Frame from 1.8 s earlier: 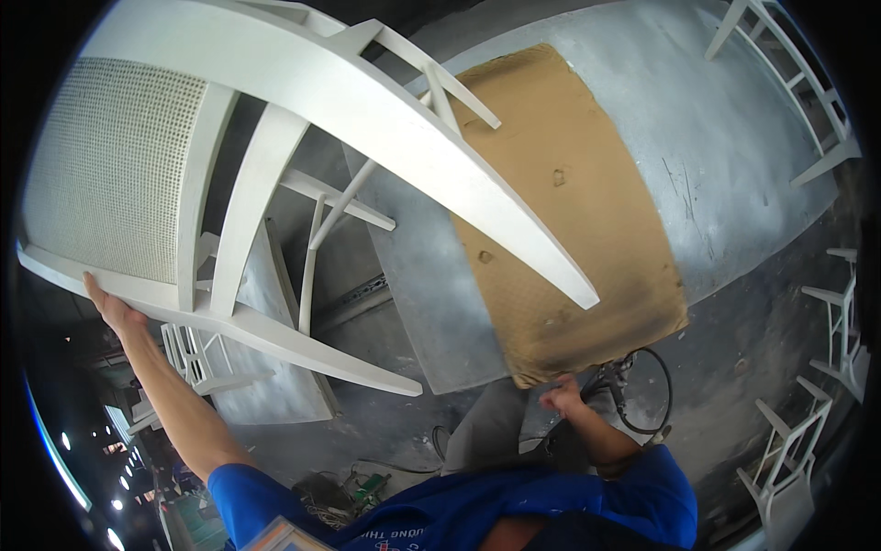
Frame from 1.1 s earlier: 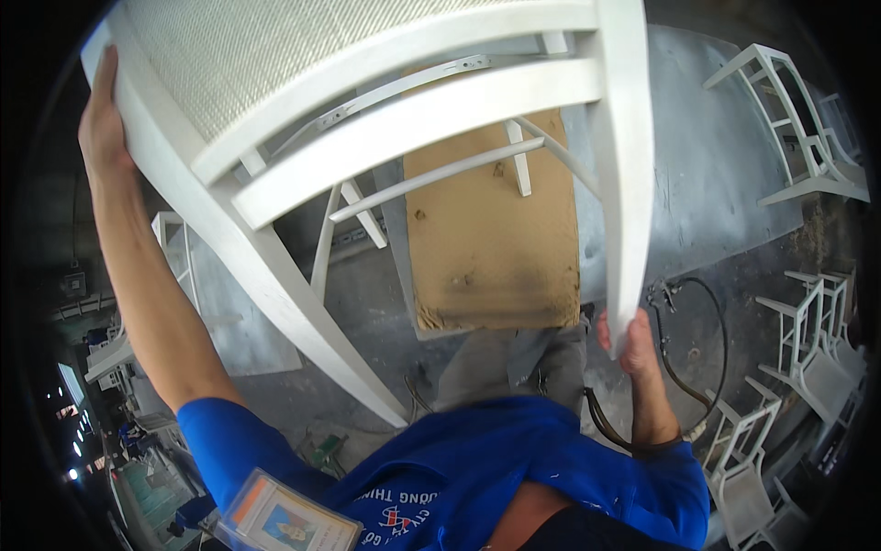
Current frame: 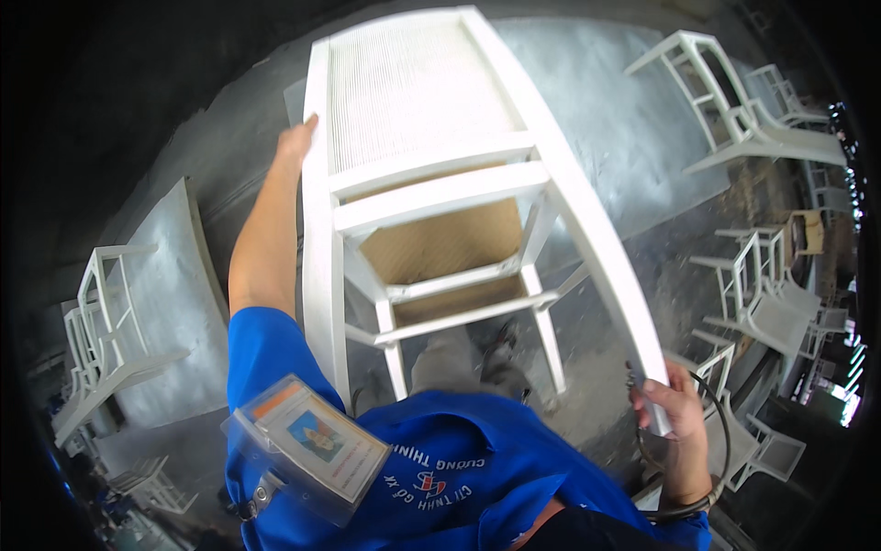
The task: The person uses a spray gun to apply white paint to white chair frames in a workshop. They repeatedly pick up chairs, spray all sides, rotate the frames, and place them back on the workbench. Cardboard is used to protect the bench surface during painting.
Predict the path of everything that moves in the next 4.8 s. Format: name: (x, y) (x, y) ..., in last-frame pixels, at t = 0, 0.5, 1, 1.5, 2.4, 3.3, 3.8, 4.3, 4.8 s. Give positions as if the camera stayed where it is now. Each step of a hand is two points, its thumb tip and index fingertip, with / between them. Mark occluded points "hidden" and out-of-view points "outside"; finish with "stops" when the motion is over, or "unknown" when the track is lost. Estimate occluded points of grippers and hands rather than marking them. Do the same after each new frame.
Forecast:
white cane-back chair: (440, 204) (429, 173) (428, 193) stops
metal spray gun with hose: (633, 383) (608, 287) (660, 308) (623, 374) hidden hidden hidden (447, 31) (443, 22)
left hand: (317, 113)/(310, 132) (327, 195)/(312, 184) (590, 389)/(599, 349) (665, 474)/(662, 466) (635, 445)/(641, 434) (682, 472)/(708, 441) (608, 422)/(611, 417) (559, 420)/(562, 408) (524, 370)/(528, 347)
right hand: (645, 382)/(633, 368) (621, 200)/(606, 215) (661, 194)/(661, 191) (611, 396)/(622, 378) unknown

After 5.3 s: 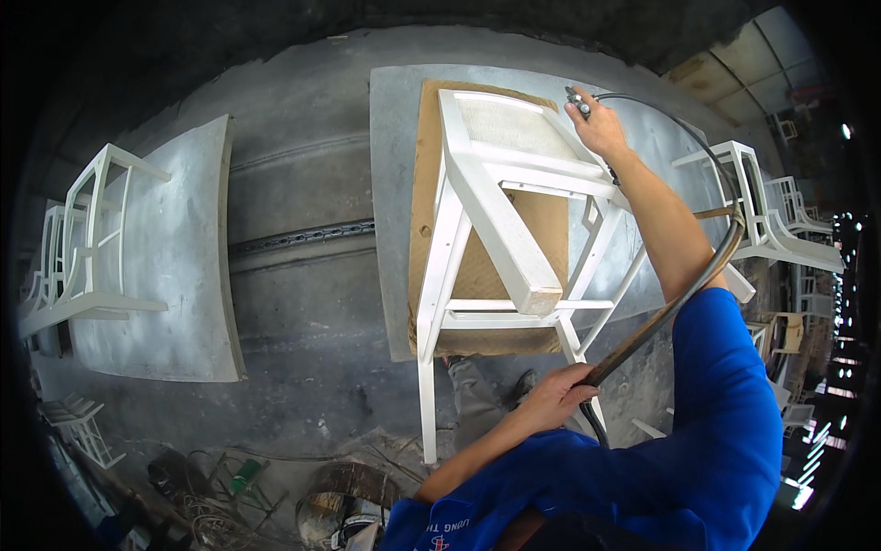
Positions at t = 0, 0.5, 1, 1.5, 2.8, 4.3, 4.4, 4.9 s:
metal spray gun with hose: (578, 103) (528, 99) (568, 100) (531, 89) (811, 441) (765, 396) (762, 398) (749, 404)
left hand: (596, 392)/(599, 376) (587, 392)/(589, 381) (585, 390)/(586, 382) (591, 399)/(592, 390) (609, 492)/(621, 482) (560, 220)/(542, 186) (559, 233)/(566, 200) (543, 224)/(572, 204)
right hand: (566, 105)/(573, 89) (515, 103)/(520, 87) (554, 103)/(563, 86) (518, 94)/(522, 73) (801, 471)/(824, 421) (772, 408)/(768, 390) (770, 411)/(765, 393) (760, 411)/(751, 397)

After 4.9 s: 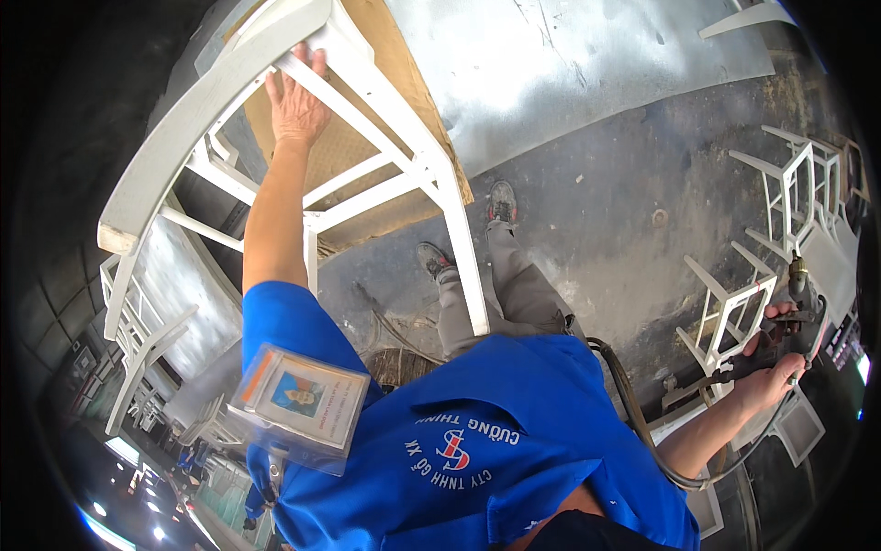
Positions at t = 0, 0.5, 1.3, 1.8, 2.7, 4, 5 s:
metal spray gun with hose: (787, 328) (772, 311) (762, 300) (758, 276) (765, 298) hidden hidden
left hand: (321, 94)/(329, 53) (312, 126)/(305, 107) (412, 192)/(410, 164) (431, 158)/(428, 160) (394, 242)/(392, 237) unknown
right hand: (800, 367)/(799, 307) (783, 348)/(786, 290) (773, 339)/(787, 273) (773, 327)/(789, 241) (790, 342)/(795, 257) unknown

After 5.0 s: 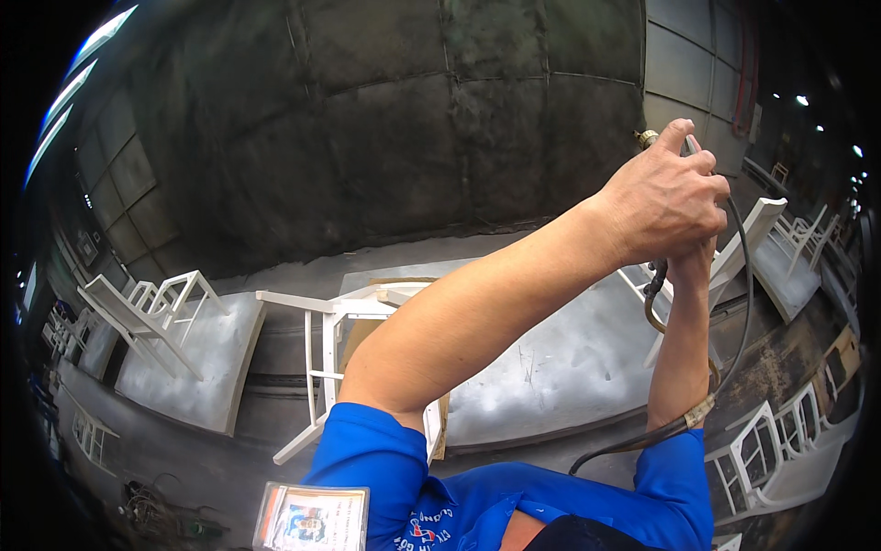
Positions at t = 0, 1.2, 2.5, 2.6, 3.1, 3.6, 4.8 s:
metal spray gun with hose: (668, 154) (583, 380) (553, 410) (555, 406) (518, 395) (524, 438) (524, 421)
left hand: (690, 221)/(700, 223) (473, 491)/(471, 485) (421, 407)/(416, 412) (420, 417)/(416, 419) (399, 469)/(396, 470) (421, 411)/(423, 414) (422, 411)/(424, 414)
right hand: (667, 194)/(676, 171) (583, 393)/(584, 359) (552, 429)/(554, 396) (553, 427)/(555, 394) (517, 412)/(511, 383) (522, 452)/(515, 424) (523, 438)/(519, 406)

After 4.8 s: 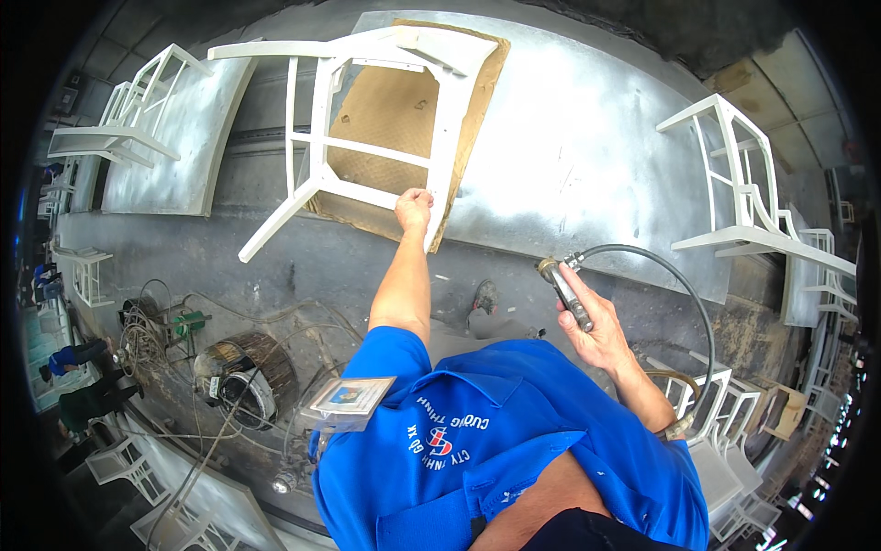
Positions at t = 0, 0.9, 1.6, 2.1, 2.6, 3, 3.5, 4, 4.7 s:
metal spray gun with hose: (564, 289) (549, 258) (560, 254) (601, 279) (630, 335) (633, 328) (635, 319) (633, 323) (642, 281)
left hand: (426, 193)/(429, 196) (391, 337)/(392, 340) (392, 340)/(394, 344) (440, 277)/(435, 276) (480, 128)/(471, 114) (485, 114)/(476, 99) (486, 120)/(480, 106) (486, 82)/(482, 71) (487, 80)/(481, 68)
right hand: (556, 316)/(564, 263) (540, 274)/(538, 230) (550, 272)/(550, 222) (590, 305)/(604, 257) (623, 345)/(636, 321) (629, 336)/(638, 319) (629, 328)/(641, 309) (627, 332)/(638, 310) (641, 280)/(650, 272)

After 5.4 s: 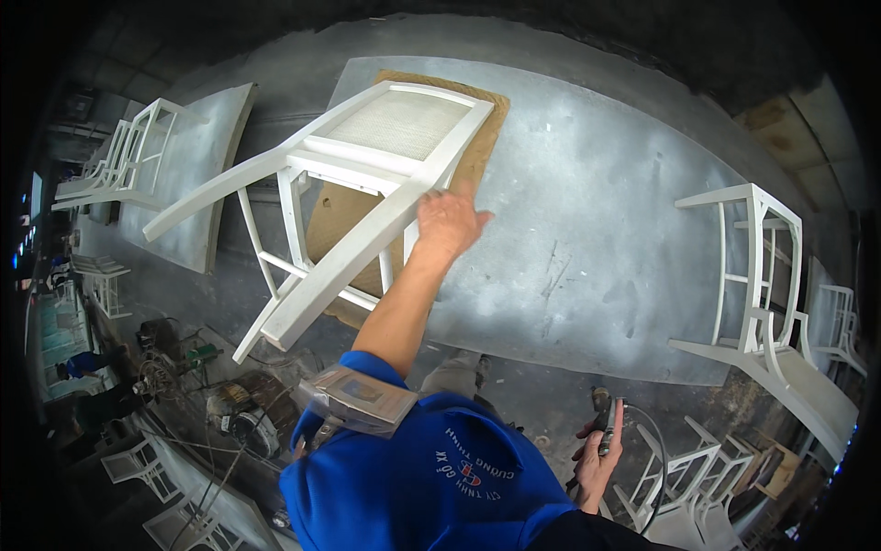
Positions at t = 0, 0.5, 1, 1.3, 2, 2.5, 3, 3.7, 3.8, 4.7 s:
metal spray gun with hose: (604, 419) (604, 417) (599, 411) (602, 411) (596, 406) (599, 410) (598, 412) (601, 425) (603, 428) (593, 446)
left hand: (489, 227)/(466, 205) (344, 228)/(331, 200) (394, 207)/(397, 175) (343, 178)/(345, 154) (367, 167)/(369, 146) (388, 188)/(397, 166) (382, 182)/(413, 204) (325, 176)/(384, 208) (300, 210)/(347, 209) (463, 258)/(455, 229)
right hand: (597, 427)/(621, 400) (596, 428)/(620, 399) (589, 424)/(614, 392) (591, 422)/(615, 393) (585, 418)/(611, 388) (588, 421)/(616, 390) (585, 422)/(613, 392) (591, 436)/(616, 409) (593, 438)/(617, 411) (584, 457)/(614, 428)

